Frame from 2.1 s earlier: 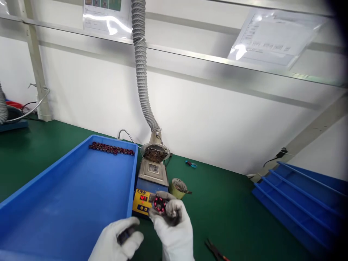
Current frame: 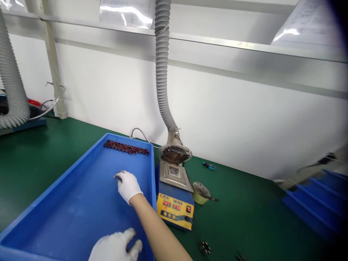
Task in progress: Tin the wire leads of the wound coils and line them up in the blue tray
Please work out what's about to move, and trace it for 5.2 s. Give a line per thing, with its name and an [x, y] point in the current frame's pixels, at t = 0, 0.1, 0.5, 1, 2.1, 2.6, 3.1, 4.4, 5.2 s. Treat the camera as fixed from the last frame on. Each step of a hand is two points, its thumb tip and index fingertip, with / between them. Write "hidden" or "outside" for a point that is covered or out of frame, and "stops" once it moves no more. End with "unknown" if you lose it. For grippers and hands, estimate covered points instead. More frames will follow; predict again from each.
copper-wound black stator coil: [204, 248] [204, 248] [210, 249] [254, 244] [265, 242] [257, 244] hidden [257, 256] [244, 249]
right hand: [118, 182]/[112, 180] [123, 193]/[115, 188] [203, 247]/[205, 247] [254, 243]/[225, 213] [231, 236]/[222, 218] [230, 229]/[215, 215] [217, 225]/[209, 215] [239, 241]/[215, 220] [213, 216]/[204, 216]

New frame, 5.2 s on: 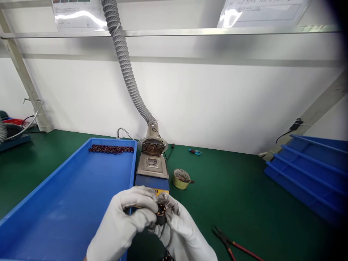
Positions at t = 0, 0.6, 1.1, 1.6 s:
left hand: [148, 216]/[158, 216] [146, 212]/[156, 217] [149, 194]/[152, 193] [144, 196]/[141, 189]
right hand: [161, 195]/[158, 197] [162, 195]/[161, 197] [156, 218]/[155, 221] unknown

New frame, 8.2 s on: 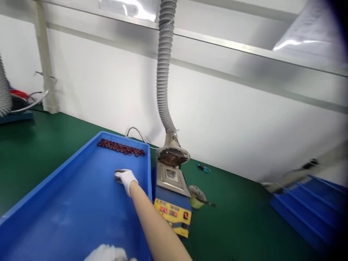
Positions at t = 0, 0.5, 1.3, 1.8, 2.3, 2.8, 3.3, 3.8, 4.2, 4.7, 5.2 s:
copper-wound black stator coil: hidden hidden outside [229, 250] outside [237, 251] [233, 254] [236, 258] [218, 245] [231, 251] outside
right hand: [114, 173]/[114, 171] outside outside/[267, 239] [240, 236]/[218, 218] [242, 260]/[250, 260] [248, 255]/[227, 229] [228, 249]/[210, 227] [237, 251]/[208, 228] [214, 226]/[200, 219] [247, 254]/[222, 231] outside/[225, 238]

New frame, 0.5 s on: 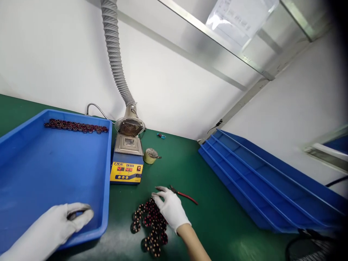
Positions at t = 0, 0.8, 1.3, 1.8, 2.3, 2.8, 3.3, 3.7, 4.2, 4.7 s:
copper-wound black stator coil: hidden [165, 163] [147, 171] [152, 175] [150, 169] [147, 171] [148, 172] [143, 171] [146, 170] [146, 174]
right hand: [155, 191]/[153, 193] [173, 163]/[162, 156] [155, 161]/[147, 157] [151, 173]/[155, 170] [153, 168]/[148, 160] [147, 171]/[141, 164] [152, 170]/[139, 165] [145, 163]/[138, 163] [154, 168]/[145, 162] [155, 173]/[143, 164]

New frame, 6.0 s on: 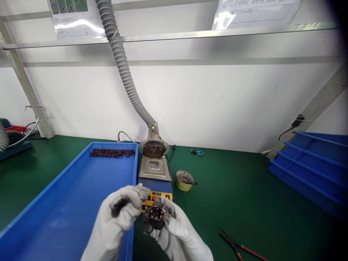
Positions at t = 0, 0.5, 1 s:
copper-wound black stator coil: [157, 217] [158, 218] [158, 211]
left hand: [137, 205]/[139, 208] [141, 212]/[143, 219] [144, 208]/[147, 210]
right hand: [159, 197]/[160, 201] [161, 196]/[159, 201] [158, 214]/[167, 209]

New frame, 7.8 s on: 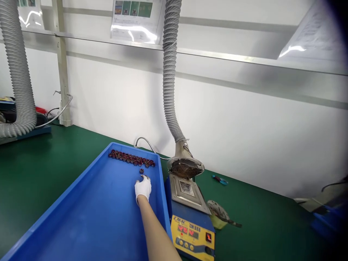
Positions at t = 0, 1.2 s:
right hand: [136, 179]/[138, 176] [131, 172]/[134, 169]

